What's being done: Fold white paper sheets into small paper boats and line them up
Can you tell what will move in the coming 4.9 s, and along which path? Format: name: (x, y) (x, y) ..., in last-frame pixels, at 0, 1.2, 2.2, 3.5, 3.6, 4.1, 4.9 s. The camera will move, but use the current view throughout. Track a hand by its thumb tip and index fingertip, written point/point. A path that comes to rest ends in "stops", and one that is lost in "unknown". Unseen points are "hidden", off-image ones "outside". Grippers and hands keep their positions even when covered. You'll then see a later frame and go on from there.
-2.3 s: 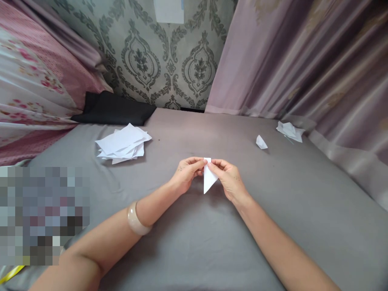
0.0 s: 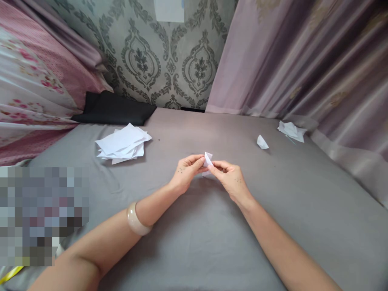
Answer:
folded white paper: (208, 164) (210, 164) (210, 164) (208, 173) (207, 173) (209, 180) (210, 185)
left hand: (206, 159)/(208, 158) (210, 163)/(214, 160) (209, 161)/(211, 162) (209, 161)/(210, 163) (209, 161)/(209, 163) (211, 162)/(209, 168) (210, 164)/(202, 172)
right hand: (209, 166)/(207, 163) (214, 163)/(211, 164) (217, 165)/(209, 160) (215, 164)/(209, 162) (214, 164)/(209, 161) (209, 165)/(207, 170) (207, 168)/(209, 174)

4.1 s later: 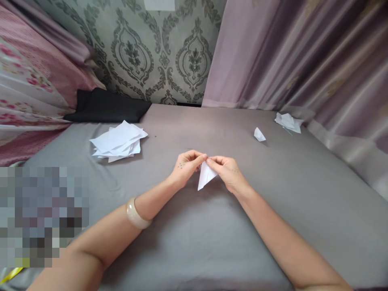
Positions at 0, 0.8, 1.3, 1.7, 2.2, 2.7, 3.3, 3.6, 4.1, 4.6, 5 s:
folded white paper: (206, 174) (207, 178) (212, 172) (213, 169) (207, 166) (203, 158) (198, 159) (200, 160) (205, 168) (212, 170) (209, 170)
left hand: (208, 156)/(206, 161) (207, 158)/(200, 165) (211, 160)/(206, 168) (212, 163)/(210, 167) (208, 167)/(206, 171) (201, 163)/(200, 161) (197, 162)/(201, 151) (198, 161)/(203, 154) (205, 165)/(205, 152) (206, 166)/(211, 159) (211, 167)/(210, 168)
right hand: (206, 158)/(204, 163) (204, 162)/(206, 168) (213, 157)/(211, 162) (217, 156)/(215, 161) (211, 158)/(210, 159) (207, 163)/(206, 169) (207, 165)/(205, 170) (208, 166)/(206, 165) (208, 157)/(206, 159) (211, 160)/(213, 164) (210, 158)/(208, 161)

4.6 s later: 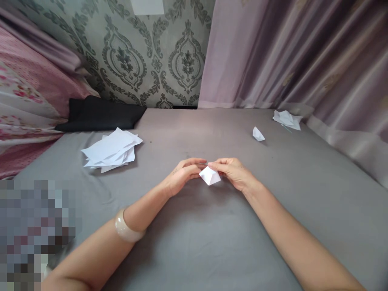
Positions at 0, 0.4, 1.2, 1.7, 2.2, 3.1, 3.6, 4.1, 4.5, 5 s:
folded white paper: (210, 175) (207, 175) (202, 171) (205, 170) (206, 169) (210, 170) stops
left hand: (203, 172)/(209, 163) (209, 172)/(208, 173) (205, 168)/(203, 170) (206, 167)/(205, 171) (208, 170)/(204, 172) (204, 168)/(203, 170) (207, 174)/(208, 173) (203, 169)/(204, 172) stops
right hand: (208, 165)/(211, 169) (207, 162)/(206, 165) (205, 169)/(205, 172) (206, 167)/(206, 170) (206, 168)/(205, 169) (217, 168)/(212, 166) (219, 177)/(209, 171) (220, 168)/(215, 170) (218, 165)/(216, 169) (217, 164)/(217, 169)

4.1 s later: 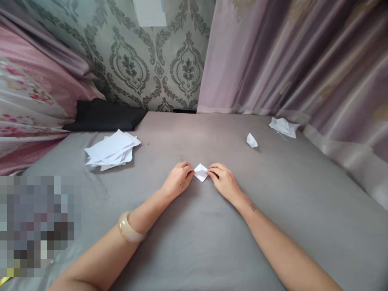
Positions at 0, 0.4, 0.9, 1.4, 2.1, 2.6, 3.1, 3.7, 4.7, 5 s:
folded white paper: (201, 172) (201, 172) (201, 172) (202, 172) (198, 171) (200, 170) (198, 171) (198, 173) (195, 164) (196, 167)
left hand: (194, 172)/(195, 175) (193, 170)/(195, 173) (193, 170)/(193, 173) (194, 170)/(198, 169) (181, 169)/(189, 170) (187, 174)/(195, 172) (189, 183)/(195, 178) (188, 183)/(193, 181) (195, 167)/(195, 165) (192, 168)/(194, 168)
right hand: (210, 172)/(205, 174) (209, 169)/(207, 172) (208, 168)/(208, 173) (209, 169)/(211, 171) (204, 179)/(195, 171) (198, 181)/(192, 171) (200, 179)/(196, 170) (200, 169)/(198, 169) (196, 169)/(196, 166) (196, 170)/(197, 164)

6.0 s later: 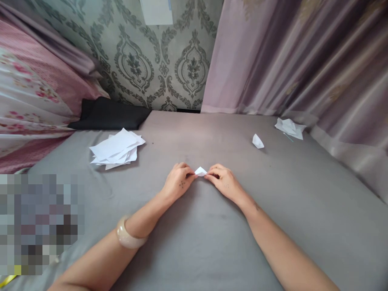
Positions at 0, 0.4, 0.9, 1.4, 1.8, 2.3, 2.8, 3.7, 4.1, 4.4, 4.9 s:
left hand: (196, 175)/(196, 177) (194, 173)/(193, 176) (193, 173)/(192, 177) (194, 174)/(201, 172) (194, 176)/(205, 175) (192, 173)/(191, 169) (185, 170)/(190, 169) (196, 185)/(198, 183) (190, 175)/(197, 175) (199, 178)/(198, 167) (203, 174)/(200, 175)
right hand: (206, 176)/(205, 178) (208, 172)/(208, 178) (207, 172)/(209, 178) (208, 172)/(209, 175) (209, 175)/(200, 172) (200, 178)/(199, 170) (194, 173)/(198, 175) (203, 185)/(198, 176) (205, 173)/(204, 169) (204, 177)/(203, 176) (211, 172)/(211, 167)

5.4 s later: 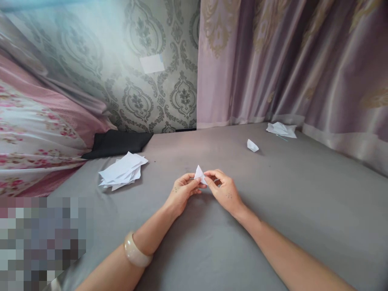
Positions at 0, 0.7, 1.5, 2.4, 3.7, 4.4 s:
folded white paper: (199, 175) (201, 177) (206, 184) (207, 187) (200, 184) (202, 183)
left hand: (202, 178)/(201, 178) (205, 181)/(205, 180) (205, 182)/(208, 185) (206, 185)/(205, 190) (201, 177)/(202, 179) (202, 178)/(200, 182)
right hand: (206, 178)/(203, 176) (203, 179)/(205, 179) (209, 183)/(206, 188) (209, 183)/(210, 190) (202, 179)/(200, 181) (198, 185)/(199, 193)

